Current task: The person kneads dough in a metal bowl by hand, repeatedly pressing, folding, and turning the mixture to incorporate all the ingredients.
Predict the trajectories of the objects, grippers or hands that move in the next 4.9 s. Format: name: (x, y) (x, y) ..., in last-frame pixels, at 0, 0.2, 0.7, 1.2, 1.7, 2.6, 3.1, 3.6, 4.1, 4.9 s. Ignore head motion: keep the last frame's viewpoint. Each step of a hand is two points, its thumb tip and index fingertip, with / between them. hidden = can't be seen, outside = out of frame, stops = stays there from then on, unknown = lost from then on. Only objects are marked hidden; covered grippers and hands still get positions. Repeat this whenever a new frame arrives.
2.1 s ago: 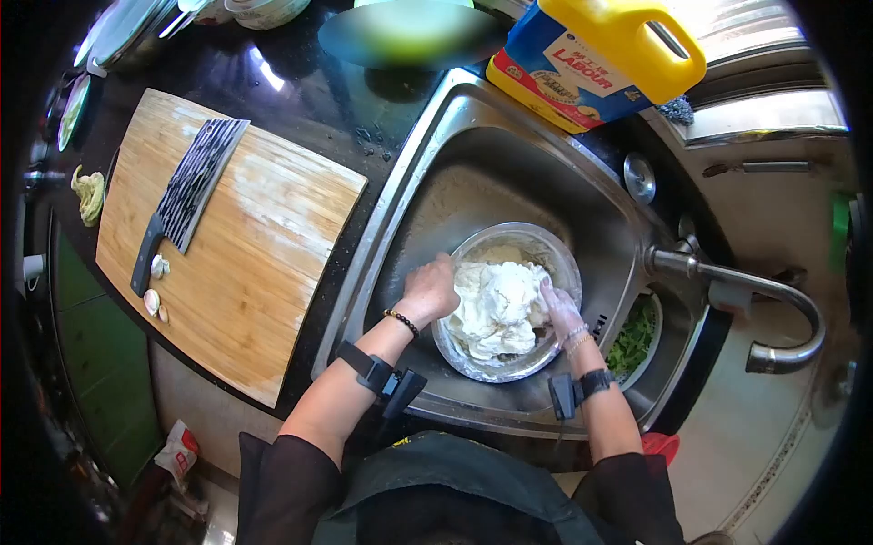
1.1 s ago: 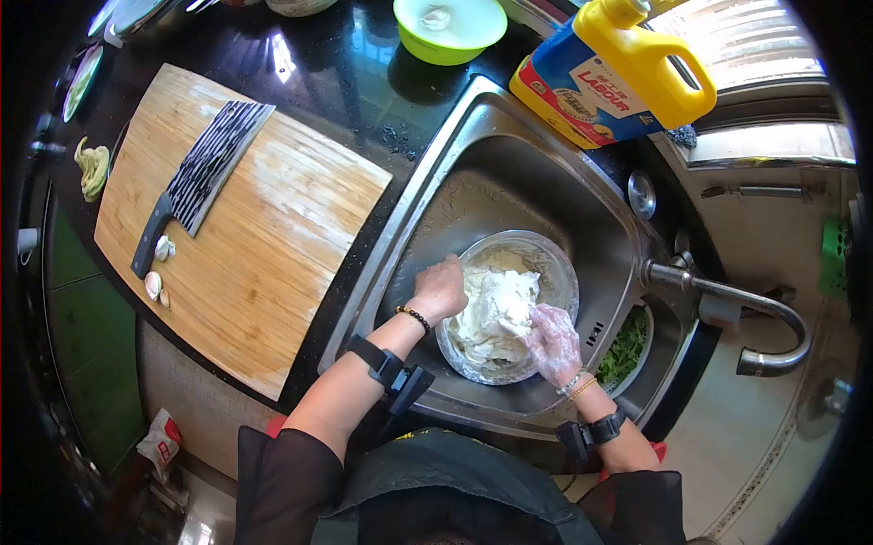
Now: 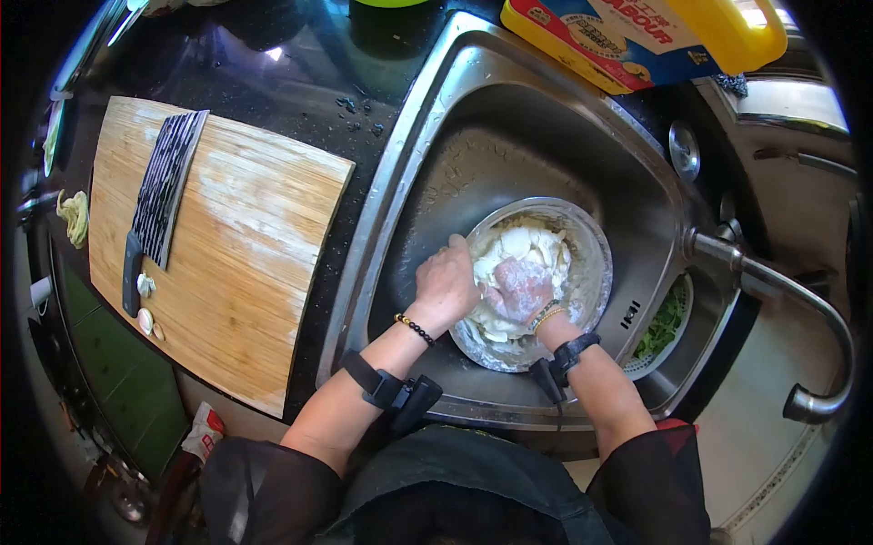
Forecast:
white dough: (520, 272) (519, 280) (506, 301) (520, 316) (537, 319) (526, 277) (515, 274) (517, 281) (507, 281) (509, 295)
right hand: (486, 287)/(502, 282) (487, 275)/(504, 267) (473, 267)/(487, 231) (535, 321)/(528, 287) (537, 352)/(561, 329) (489, 297)/(495, 281) (476, 260)/(471, 238) (557, 239)/(554, 251) (532, 250)/(529, 241) (520, 330)/(522, 308)

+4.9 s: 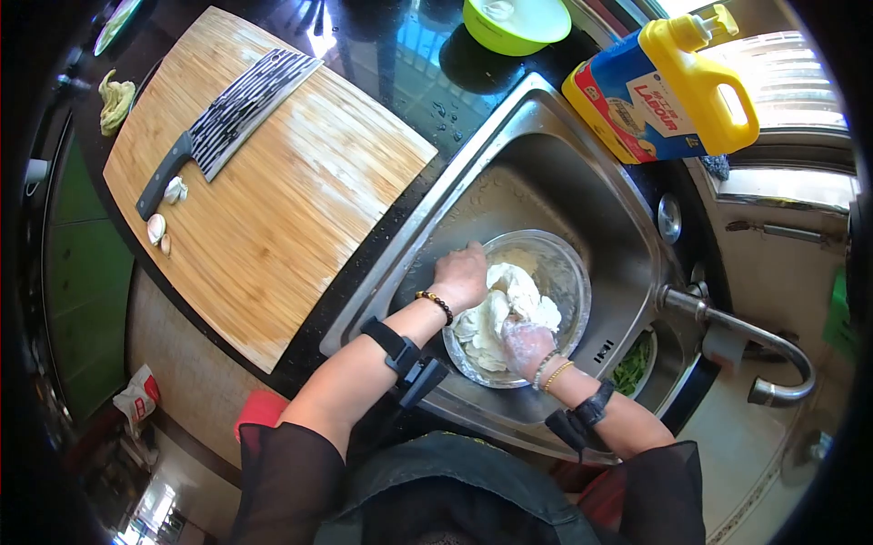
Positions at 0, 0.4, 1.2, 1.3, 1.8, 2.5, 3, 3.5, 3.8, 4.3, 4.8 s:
white dough: (505, 312) (510, 297) (506, 304) (506, 304) (532, 299) (522, 303) (528, 301) (523, 296) (537, 297) (504, 311) (541, 318)
metal mixing bowl: (516, 308) (514, 305) (516, 307) (517, 308) (524, 307) (524, 305) (535, 301) (538, 303) (537, 308) stops
right hand: (509, 344)/(513, 326) (518, 311)/(523, 292) (510, 275)/(535, 255) (511, 272)/(533, 254) (559, 320)/(578, 307) (529, 344)/(541, 324) (495, 331)/(497, 329) (466, 306)/(468, 302) (508, 309)/(514, 304) (493, 275)/(503, 255) (539, 345)/(566, 304)

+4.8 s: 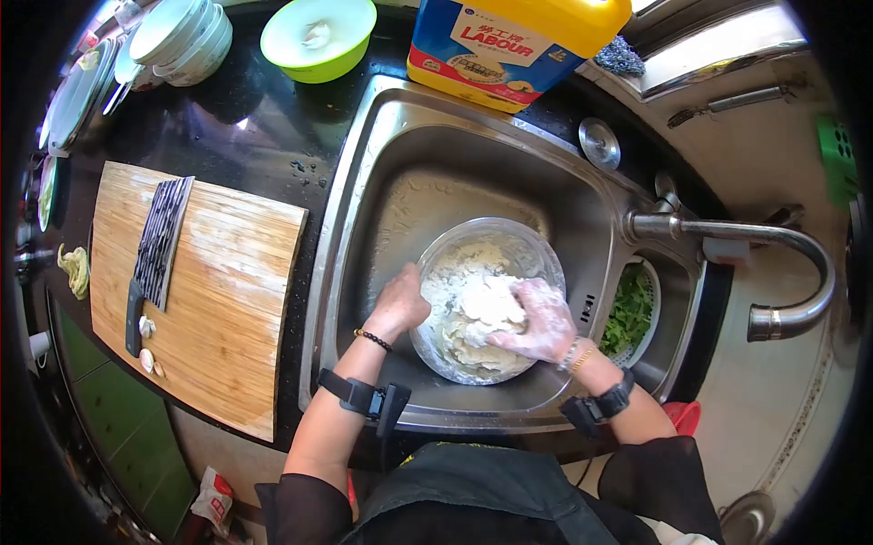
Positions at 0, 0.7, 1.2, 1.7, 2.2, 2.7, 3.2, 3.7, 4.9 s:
white dough: (488, 309) (476, 324) (480, 322) (486, 295) (486, 289) (476, 299) (476, 301) (473, 319) (481, 295)
metal mixing bowl: (487, 301) (477, 300) (471, 300) (470, 295) (469, 295) (484, 302) stops
right hand: (496, 337)/(511, 285) (491, 349)/(489, 310) (478, 354)/(490, 352) (445, 324)/(451, 313) (430, 288)/(434, 275) (504, 275)/(530, 270) (486, 287)/(514, 260) (495, 367)/(504, 339) (445, 328)/(447, 326)

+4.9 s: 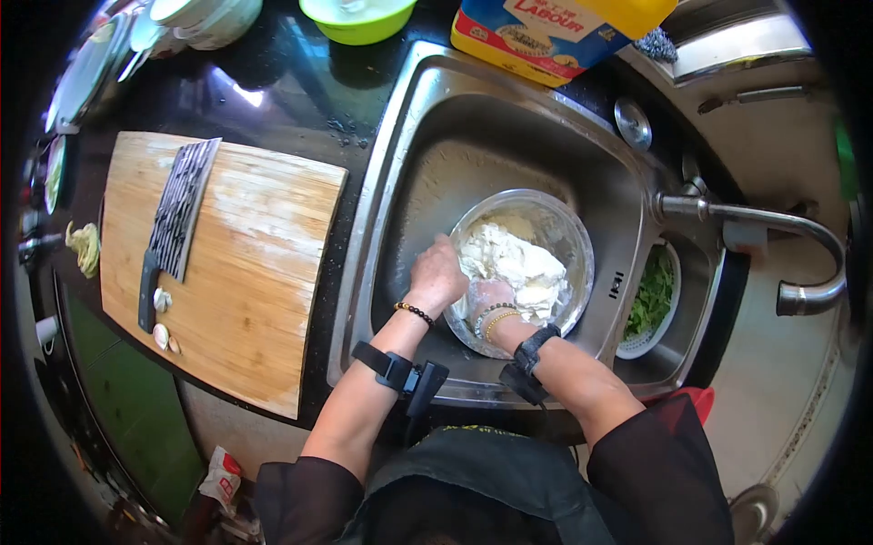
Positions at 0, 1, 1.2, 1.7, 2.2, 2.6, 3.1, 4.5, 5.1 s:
white dough: (511, 268) (502, 292) (510, 277) (503, 286) (508, 279) (511, 270) (505, 265) (505, 291) (511, 271)
metal mixing bowl: (518, 274) (508, 274) (509, 274) (508, 273) (509, 271) (517, 265) (513, 271) (500, 273) (505, 265)
right hand: (475, 301)/(476, 299) (484, 275)/(487, 236) (534, 269)/(543, 238) (539, 330)/(546, 303) (507, 318)/(512, 296) (495, 300)/(499, 295) (488, 295)/(496, 285) (493, 320)/(505, 320) (483, 279)/(494, 277)

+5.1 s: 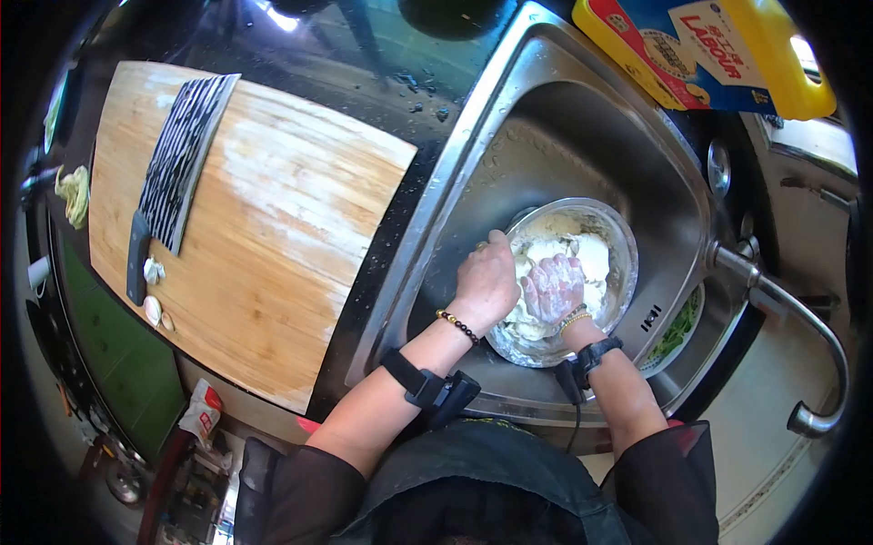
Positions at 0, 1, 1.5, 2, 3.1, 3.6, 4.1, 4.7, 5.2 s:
white dough: (557, 281) (551, 290) (553, 271) (571, 294) (559, 296) (562, 291) (562, 282) (546, 285) (568, 280)
right hand: (526, 283)/(537, 282) (545, 255)/(554, 243) (579, 260)/(577, 251) (588, 309)/(619, 276) (547, 334)/(564, 318) (539, 335)/(545, 331) (536, 330)/(540, 312) (549, 233)/(562, 228) (487, 309)/(478, 274)

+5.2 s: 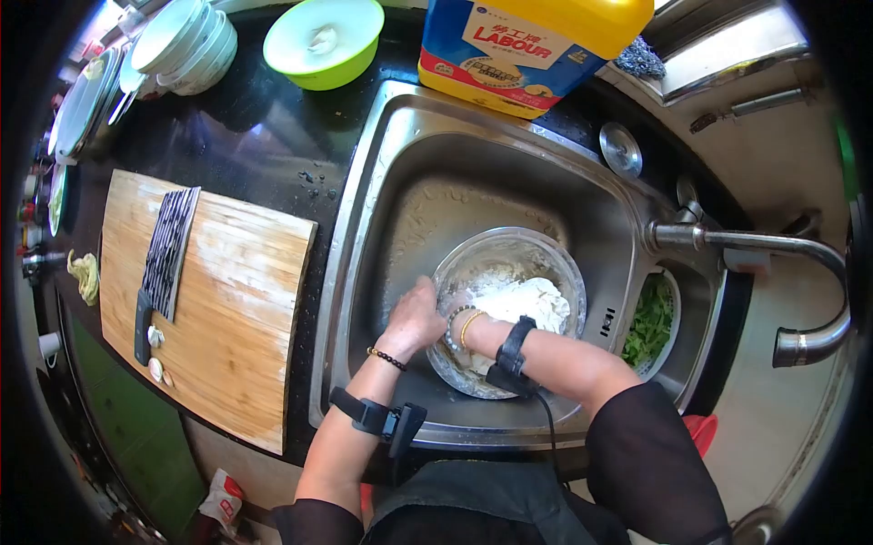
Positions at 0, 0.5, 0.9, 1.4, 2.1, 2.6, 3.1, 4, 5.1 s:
white dough: (518, 311) (525, 322) (516, 320) (504, 319) (509, 301) (502, 300) (501, 308) (488, 326) (493, 323)
metal mixing bowl: (506, 312) (501, 313) (495, 314) (487, 314) (488, 305) (489, 317) (487, 315) hidden (482, 318)
right hand: (445, 354)/(433, 325) (527, 368)/(507, 349) (512, 365)/(512, 341) (503, 362)/(498, 348) (451, 334)/(451, 314) (442, 327)/(442, 305) (529, 267)/(530, 284) (519, 341)/(537, 304) (474, 362)/(485, 355)

